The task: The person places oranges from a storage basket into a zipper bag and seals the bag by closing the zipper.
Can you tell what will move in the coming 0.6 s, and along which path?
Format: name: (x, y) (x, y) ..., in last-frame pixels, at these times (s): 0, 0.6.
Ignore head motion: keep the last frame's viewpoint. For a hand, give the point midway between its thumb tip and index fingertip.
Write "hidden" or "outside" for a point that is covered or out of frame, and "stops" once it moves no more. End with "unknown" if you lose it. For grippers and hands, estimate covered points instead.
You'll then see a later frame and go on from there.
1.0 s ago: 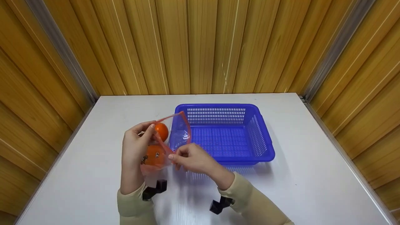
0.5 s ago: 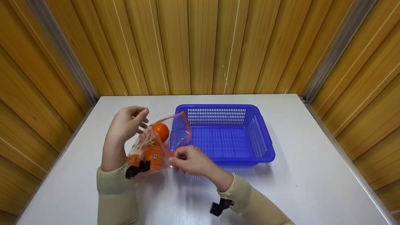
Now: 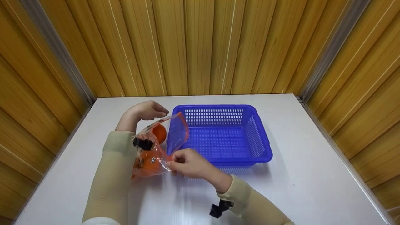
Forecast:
clear zipper bag of oranges with red seal: (156, 148) (146, 143)
left hand: (170, 117) (151, 104)

